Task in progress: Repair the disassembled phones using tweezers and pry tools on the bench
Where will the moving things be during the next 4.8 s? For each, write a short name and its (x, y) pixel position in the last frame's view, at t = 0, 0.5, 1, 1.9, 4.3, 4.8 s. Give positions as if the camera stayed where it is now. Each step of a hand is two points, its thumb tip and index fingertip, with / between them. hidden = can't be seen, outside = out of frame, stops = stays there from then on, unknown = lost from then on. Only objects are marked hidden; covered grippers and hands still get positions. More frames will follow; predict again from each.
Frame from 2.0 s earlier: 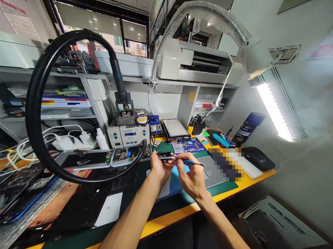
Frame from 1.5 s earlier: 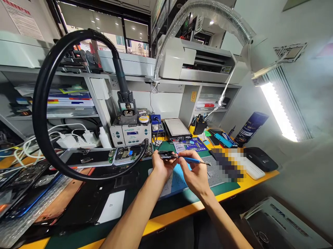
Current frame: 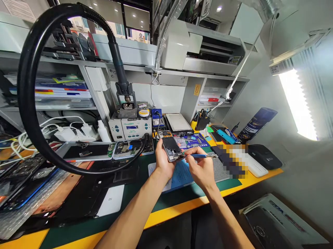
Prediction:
blue-handled pry tool: (199, 156) (190, 153) (209, 137) (194, 130) stops
left hand: (162, 139)/(174, 140) (160, 141)/(174, 144) (169, 139)/(180, 139) (169, 154)/(167, 140) unknown
right hand: (187, 155)/(186, 156) (180, 150)/(178, 152) (198, 133)/(192, 137) (185, 125)/(184, 130) (189, 130)/(185, 130) (189, 129)/(186, 129)

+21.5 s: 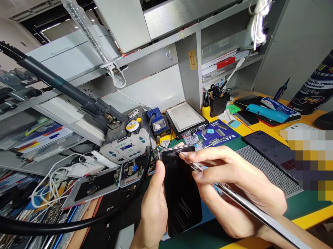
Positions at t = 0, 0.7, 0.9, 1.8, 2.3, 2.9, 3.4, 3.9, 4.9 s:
black disassembled smartphone: hidden (182, 191) (182, 191) (181, 191) (182, 187) (182, 182) (176, 182) (177, 182) (159, 164)
silver metal tweezers: (243, 203) (244, 203) (244, 203) (247, 204) (222, 166) (207, 144) (196, 143) (197, 139) (198, 134)

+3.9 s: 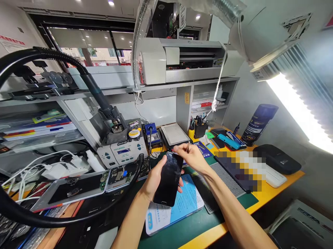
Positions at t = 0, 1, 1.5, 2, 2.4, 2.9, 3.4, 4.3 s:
black disassembled smartphone: (169, 179) (154, 166) (161, 170) (163, 172) (164, 174) (164, 171) (172, 175) (177, 161)
left hand: (166, 156)/(183, 173) (147, 150)/(161, 149) (161, 157)/(170, 159) unknown

